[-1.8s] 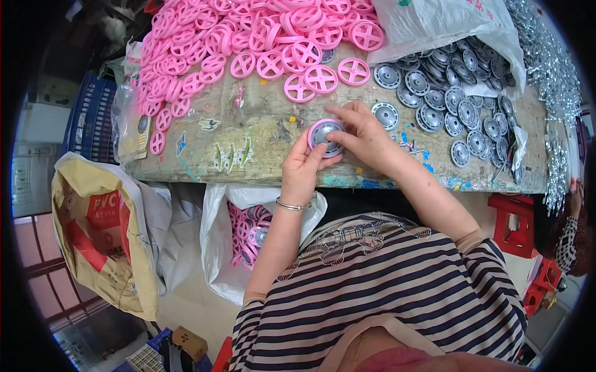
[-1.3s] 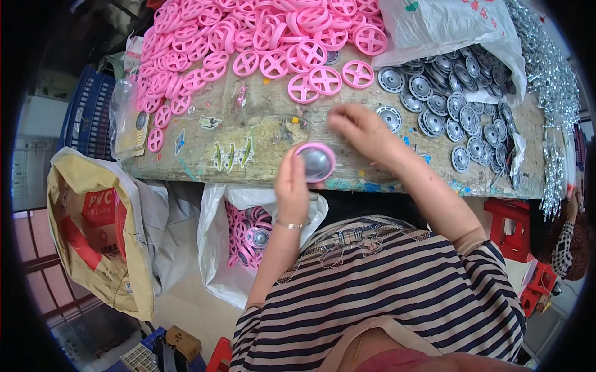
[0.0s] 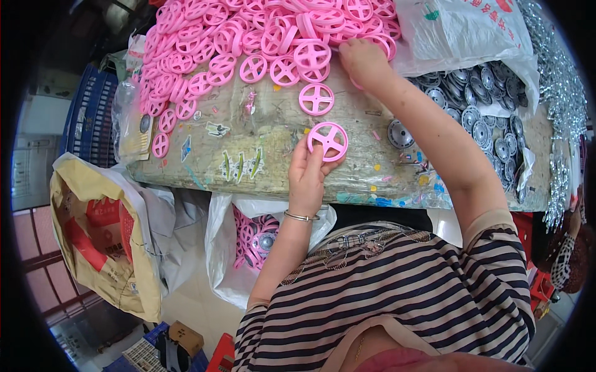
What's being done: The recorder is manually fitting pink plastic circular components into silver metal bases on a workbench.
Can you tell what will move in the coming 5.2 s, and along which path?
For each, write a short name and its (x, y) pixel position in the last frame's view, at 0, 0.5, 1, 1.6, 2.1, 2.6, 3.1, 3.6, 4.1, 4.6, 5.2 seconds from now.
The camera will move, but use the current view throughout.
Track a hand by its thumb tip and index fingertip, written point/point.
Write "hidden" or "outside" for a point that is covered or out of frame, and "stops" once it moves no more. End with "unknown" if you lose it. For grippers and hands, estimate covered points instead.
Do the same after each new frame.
pink plastic wheel: (328, 141) (332, 142) (332, 155) hidden hidden hidden hidden hidden hidden hidden hidden
silver hub disc: hidden (337, 143) (333, 158) hidden hidden hidden hidden hidden hidden hidden hidden
pink plastic wheel: (359, 80) (359, 80) (359, 80) (340, 146) (344, 155) (345, 156) (282, 205) hidden hidden hidden hidden
silver hub disc: (401, 133) (401, 133) (401, 133) (401, 133) (399, 133) (345, 155) (281, 204) hidden hidden hidden hidden
pink plastic wheel: (376, 47) (376, 47) (376, 47) (376, 47) (376, 47) (376, 47) (376, 47) (369, 83) (352, 161) (345, 156) (349, 159)
silver hub disc: (408, 93) (408, 93) (408, 93) (408, 93) (408, 93) (408, 93) (408, 93) (408, 93) (408, 93) (402, 88) (346, 158)
left hand: (317, 148)/(320, 131) (326, 152)/(323, 130) (318, 158)/(320, 141) (283, 192)/(266, 171) (335, 156)/(337, 140) (340, 162)/(339, 138) (266, 200)/(267, 186) (268, 210)/(264, 197) (336, 153)/(333, 134) (332, 153)/(337, 139) (339, 158)/(341, 135)
right hand: (342, 60)/(346, 49) (348, 144)/(342, 119) (339, 147)/(339, 137) (350, 135)/(351, 133) (398, 135)/(405, 118) (349, 152)/(346, 136) (365, 82)/(378, 59) (362, 73)/(373, 58) (347, 167)/(351, 130) (400, 97)/(401, 89) (349, 156)/(346, 142)

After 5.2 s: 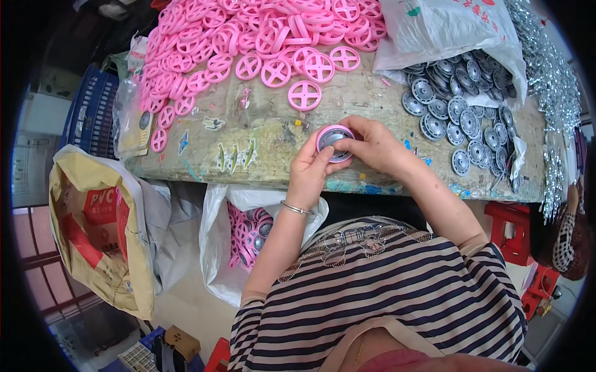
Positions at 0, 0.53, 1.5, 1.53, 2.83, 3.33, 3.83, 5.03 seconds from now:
pink plastic wheel: (335, 143) (336, 149) (255, 199) (251, 207) hidden hidden hidden hidden
silver hub disc: (334, 145) (337, 151) (255, 200) (251, 208) hidden hidden hidden hidden
pink plastic wheel: (345, 59) (345, 59) (345, 59) (345, 59) (330, 137) (342, 143) (263, 211) hidden
silver hub disc: (423, 90) (423, 90) (423, 90) (423, 90) (366, 115) (343, 144) (262, 212) hidden
pink plastic wheel: (319, 67) (319, 67) (319, 67) (319, 67) (319, 67) (319, 67) (321, 68) (338, 140)
left hand: (329, 148)/(330, 126) (326, 146)/(332, 131) (264, 197)/(248, 183) (255, 207)/(240, 195) (323, 141)/(327, 125) (342, 152)/(340, 129) (244, 208)/(242, 195) (323, 142)/(327, 128)
right hand: (338, 146)/(335, 133) (336, 145)/(336, 142) (348, 89)/(344, 77) (349, 81)/(346, 70) (371, 121)/(367, 100) (347, 141)/(347, 133) (324, 84)/(331, 67) (406, 75)/(410, 68)

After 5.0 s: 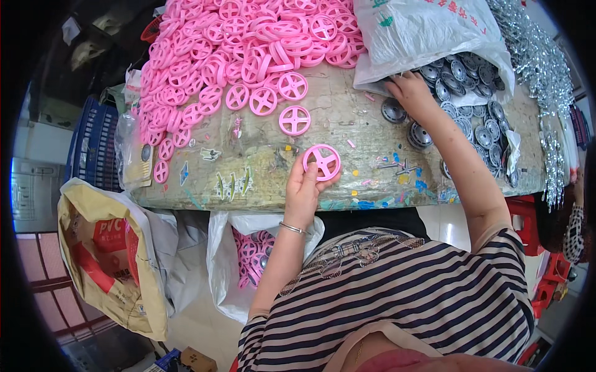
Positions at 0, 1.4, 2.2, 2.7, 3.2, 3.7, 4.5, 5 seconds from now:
silver hub disc: (389, 86) (315, 169) hidden hidden hidden hidden hidden hidden
pink plastic wheel: (294, 120) (294, 120) (297, 155) (320, 163) (315, 164) (322, 164) hidden hidden
silver hub disc: (393, 111) (393, 111) (393, 111) (390, 104) (312, 168) (319, 168) hidden hidden
pink plastic wheel: (292, 86) (292, 86) (292, 86) (292, 86) (292, 86) (292, 86) (297, 113) (319, 162)
left hand: (312, 163)/(316, 149) (309, 165)/(313, 151) (282, 189)/(279, 172) (306, 161)/(317, 153) (298, 163)/(312, 154) (314, 167)/(320, 154) (238, 240)/(237, 234) (310, 166)/(313, 151)
right hand: (388, 86)/(392, 78) (326, 165)/(322, 155) (301, 170)/(300, 134) (391, 107)/(394, 99) (331, 179)/(316, 160) (326, 170)/(326, 152) (297, 129)/(299, 97) (390, 102)/(399, 87)

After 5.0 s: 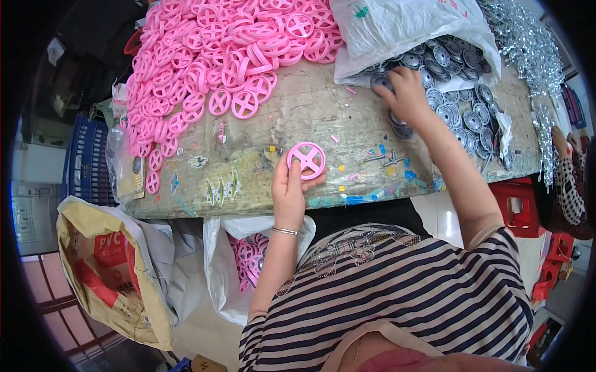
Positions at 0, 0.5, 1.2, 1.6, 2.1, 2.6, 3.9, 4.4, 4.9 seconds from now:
pink plastic wheel: (305, 160) (304, 159) (278, 198) hidden hidden hidden hidden hidden hidden
silver hub disc: (383, 84) (318, 145) (277, 200) hidden hidden hidden hidden hidden hidden
pink plastic wheel: hidden hidden hidden (318, 51) (305, 149) (310, 160) (308, 155) (311, 165) (245, 251)
silver hub disc: (398, 118) (398, 118) (398, 118) (398, 118) (398, 118) (390, 113) (306, 157) (309, 167) (245, 251)
left hand: (296, 164)/(298, 149) (301, 164)/(298, 147) (262, 201)/(262, 190) (233, 253)/(229, 246) (294, 155)/(295, 138) (296, 155)/(304, 142) (302, 160)/(305, 144) (300, 165)/(304, 148) (238, 247)/(237, 241)
right hand: (373, 94)/(381, 78) (326, 144)/(318, 125) (307, 126)/(309, 115) (316, 52)/(315, 38) (320, 167)/(314, 155) (391, 113)/(392, 98) (325, 157)/(314, 137) (313, 155)/(312, 154) (311, 85)/(318, 56)

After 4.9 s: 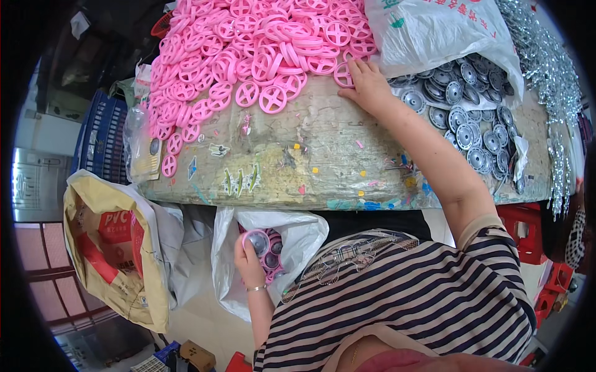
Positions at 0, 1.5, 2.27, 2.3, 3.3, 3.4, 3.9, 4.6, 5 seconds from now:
pink plastic wheel: (347, 74) (380, 53) (372, 32) (375, 33) (326, 142) (325, 142) (327, 157) (342, 151) (343, 153)
silver hub disc: hidden hidden hidden hidden (371, 57) (356, 71) (333, 150) (343, 151) (343, 156)
white printed woven sack: (442, 35) (455, 28) (437, 27) (439, 29) (444, 13) stops
left hand: (248, 240)/(248, 233) (377, 48)/(375, 50) (369, 26)/(367, 25) (372, 29)/(369, 28) (315, 141)/(325, 135) (312, 143)/(322, 136) (333, 157)/(325, 142) (334, 158)/(334, 138) (334, 158)/(335, 143)
right hand: (341, 87)/(350, 59) (378, 13)/(381, 15) (384, 23)/(388, 12) (388, 27)/(394, 14) (372, 61)/(369, 49) (362, 76)/(357, 61) (338, 150)/(330, 132) (349, 151)/(345, 132) (348, 157)/(348, 145)

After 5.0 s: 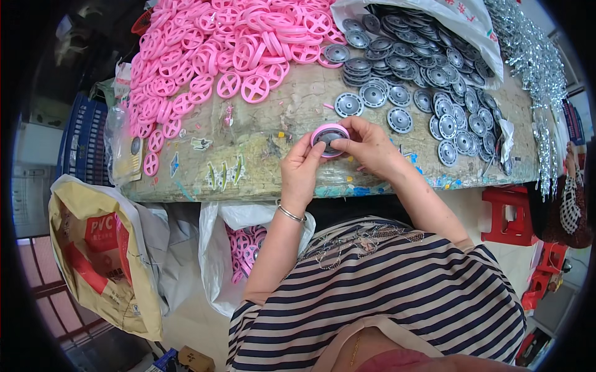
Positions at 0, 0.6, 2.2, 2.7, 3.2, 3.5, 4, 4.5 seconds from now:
pink plastic wheel: (330, 139) (319, 150) hidden hidden hidden hidden hidden hidden
silver hub disc: (330, 142) (320, 153) hidden hidden hidden hidden hidden hidden
bunch of pink plastic wheels: hidden hidden (322, 26) (312, 27) (297, 51) (291, 56) (284, 60) (284, 60)
pink plastic wheel: hidden hidden hidden hidden hidden hidden (323, 6) (340, 137)
left hand: (320, 145)/(320, 129) (321, 144)/(320, 131) (208, 78)/(205, 72) (229, 71)/(209, 65) (230, 70)/(215, 63) (230, 78)/(224, 68) (233, 97)/(221, 89) (334, 131)/(334, 123)
right hand: (335, 143)/(333, 131) (323, 148)/(321, 143) outside outside (297, 1)/(304, 3) (290, 11)/(296, 5) outside/(329, 3) (364, 126)/(359, 124)

